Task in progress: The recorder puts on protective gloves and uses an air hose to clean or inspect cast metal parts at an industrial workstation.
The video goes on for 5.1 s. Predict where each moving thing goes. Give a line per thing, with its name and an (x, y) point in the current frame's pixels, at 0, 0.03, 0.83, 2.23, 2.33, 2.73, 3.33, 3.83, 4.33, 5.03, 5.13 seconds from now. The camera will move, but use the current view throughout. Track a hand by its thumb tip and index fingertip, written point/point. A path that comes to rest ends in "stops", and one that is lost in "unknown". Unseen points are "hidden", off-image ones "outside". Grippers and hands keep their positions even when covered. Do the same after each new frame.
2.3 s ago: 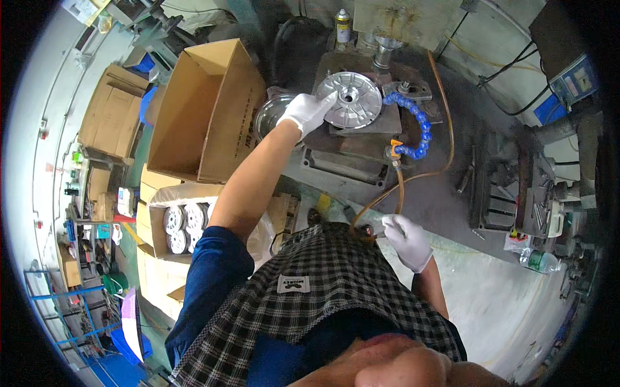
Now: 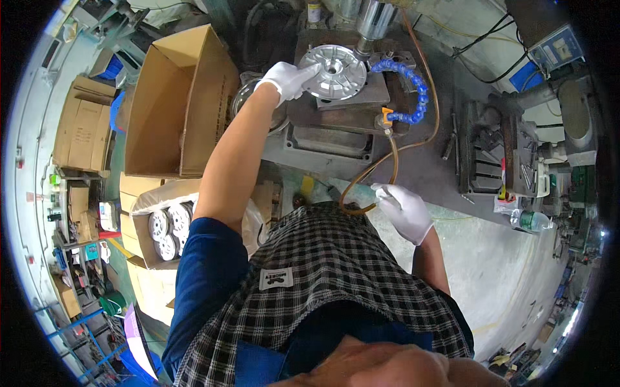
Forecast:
round cast metal disc: (333, 72) (333, 71) (335, 74) (185, 145) (185, 145) (185, 145) hidden hidden hidden hidden hidden
round cast metal disc: hidden hidden hidden (167, 247) (167, 247) (169, 245) (173, 194) (274, 128) (324, 74) (330, 74) (331, 75)
left hand: (322, 68)/(303, 91) (322, 68)/(303, 91) (314, 63)/(310, 82) (205, 215)/(184, 215) (199, 213)/(179, 211) (175, 223)/(167, 223) (148, 195)/(154, 190) (248, 100)/(263, 103) (306, 59)/(301, 73) (298, 68)/(302, 62) (301, 69)/(300, 65)
right hand: (380, 201)/(378, 189) (380, 201)/(378, 189) (380, 205)/(379, 193) (396, 186)/(388, 175) (401, 184)/(391, 172) (403, 191)/(394, 179) (285, 177)/(272, 165) (316, 125)/(309, 128) (388, 197)/(379, 194) (409, 198)/(403, 187) (411, 199)/(404, 189)

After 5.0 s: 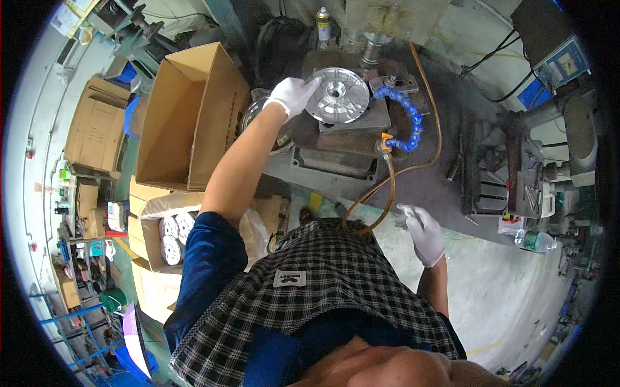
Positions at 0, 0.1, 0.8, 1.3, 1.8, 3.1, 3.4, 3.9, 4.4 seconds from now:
blue segmented air hose nozzle: (414, 112) (414, 112) (414, 112) (414, 112) (414, 112) (412, 103) (415, 100) (422, 98) (422, 99)
left hand: (307, 88)/(312, 82) (311, 89)/(310, 85) (329, 78)/(311, 90) (230, 118)/(277, 109) (303, 176)/(309, 166) (401, 159)/(379, 167) (400, 154)/(380, 161) (399, 152)/(382, 159) (395, 147)/(383, 158)
right hand: (408, 217)/(403, 207) (410, 218)/(404, 208) (401, 226)/(398, 213) (454, 190)/(401, 162) (439, 197)/(414, 194) (380, 131)/(378, 122) (387, 129)/(364, 124) (391, 136)/(389, 134) (392, 136)/(393, 134)

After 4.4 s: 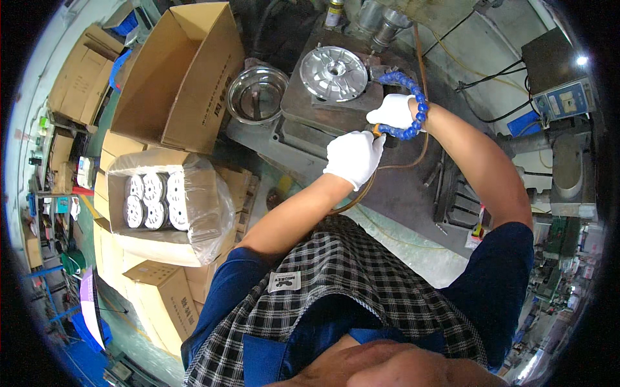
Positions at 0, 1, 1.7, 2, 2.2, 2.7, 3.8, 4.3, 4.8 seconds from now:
blue segmented air hose nozzle: (419, 96) (417, 95) (420, 95) (419, 98) (417, 97) (426, 103) (421, 94) (425, 98) (445, 105)
left hand: (382, 138)/(367, 148) (391, 151)/(363, 153) (392, 152)/(377, 150) (398, 164)/(373, 164) (377, 170)/(348, 176) (387, 153)/(379, 127) (392, 136)/(378, 124) (348, 141)/(331, 128) (305, 61)/(279, 73)
right hand: (381, 127)/(381, 126) (405, 131)/(400, 123) (377, 122)/(383, 121) (374, 128)/(385, 118) (373, 136)/(392, 119) (420, 76)/(423, 79) (401, 65)/(404, 70) (402, 72)/(399, 67) (460, 89)/(472, 79)

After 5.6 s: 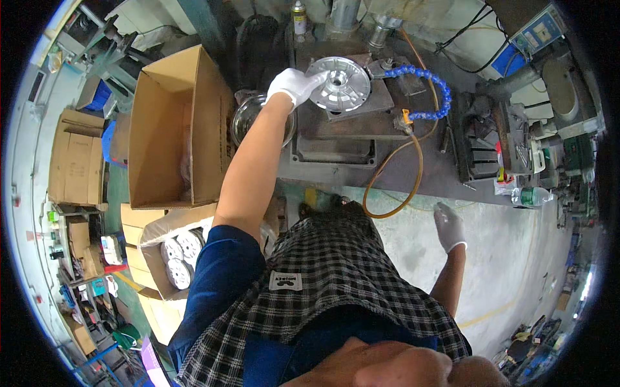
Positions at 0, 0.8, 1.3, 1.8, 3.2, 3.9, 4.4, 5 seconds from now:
round cast metal disc: (338, 84) (339, 83) (337, 83) (336, 82) (210, 144) stops
round cast metal disc: hidden hidden hidden hidden hidden (189, 279) (189, 276) (179, 270)
left hand: (327, 79)/(305, 87) (327, 77)/(307, 87) (324, 78)/(304, 89) (325, 77)/(303, 88) (174, 127)/(166, 142) (202, 263)/(171, 268) (172, 270)/(170, 270) (187, 251)/(170, 238)
right hand: (436, 210)/(439, 203) (427, 213)/(428, 210) (432, 208)/(432, 206) (436, 211)/(436, 208) (463, 203)/(461, 200) (447, 213)/(446, 204) (426, 202)/(417, 193) (419, 200)/(410, 189)

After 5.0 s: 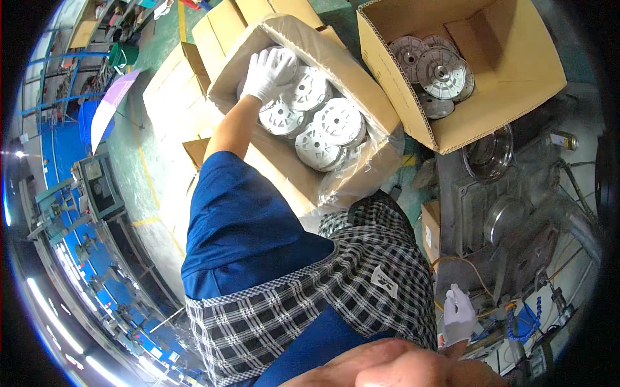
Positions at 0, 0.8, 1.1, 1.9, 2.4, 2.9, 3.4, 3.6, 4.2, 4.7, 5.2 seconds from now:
round cast metal disc: (260, 83) (250, 66) (323, 81) (478, 186) (507, 186) (504, 189) (519, 181) (518, 180) (513, 173) (514, 178) (517, 190)
round cast metal disc: (278, 66) (258, 64) (332, 83) (479, 245) (452, 276) (449, 277) (447, 270) (449, 267) (450, 269) (452, 273) (444, 266)
left hand: (287, 81)/(292, 55) (236, 60)/(230, 60) (294, 75)/(296, 74) (477, 150)/(480, 155) (518, 156)/(515, 157) (516, 169)/(494, 165) (526, 165)/(508, 164) (525, 166)/(503, 164) (524, 155)/(506, 138) (524, 157)/(505, 141) (525, 178)/(509, 153)
right hand: (450, 299)/(455, 287) (460, 268)/(464, 256) (437, 202)/(436, 186) (469, 271)/(474, 255) (438, 297)/(451, 292) (444, 301)/(451, 289) (445, 296)/(451, 282) (445, 294)/(451, 282) (447, 293)/(453, 282) (448, 298)/(454, 286) (440, 291)/(447, 279)

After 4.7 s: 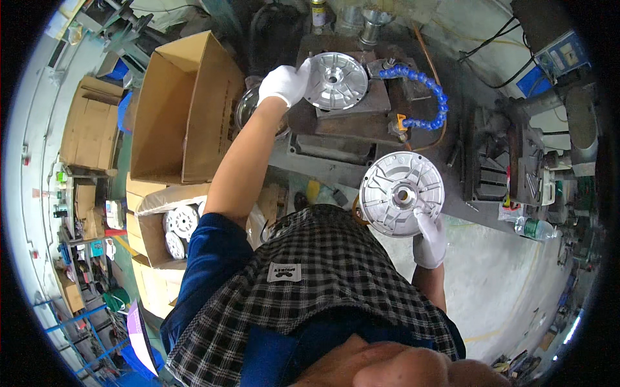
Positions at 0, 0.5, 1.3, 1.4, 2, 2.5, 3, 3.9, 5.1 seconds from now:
round cast metal disc: (334, 80) (343, 82) (346, 82) (347, 82) (343, 81) (342, 79) (344, 79) (318, 88) hidden
round cast metal disc: (402, 193) (375, 202) (373, 199) (372, 203) (402, 194) (396, 199) (394, 199) (400, 195) (337, 152)
left hand: (308, 64)/(296, 80) (327, 69)/(305, 80) (328, 65)/(310, 78) (328, 65)/(312, 77) (326, 65)/(307, 79) (324, 63)/(307, 77) (325, 62)/(310, 77) (290, 69)/(284, 90) (272, 132)/(282, 141)
right hand: (419, 213)/(413, 199) (388, 225)/(387, 208) (387, 221)/(383, 205) (389, 224)/(385, 207) (418, 218)/(410, 204) (414, 219)/(407, 204) (412, 222)/(406, 206) (413, 221)/(414, 209) (360, 163)/(349, 153)

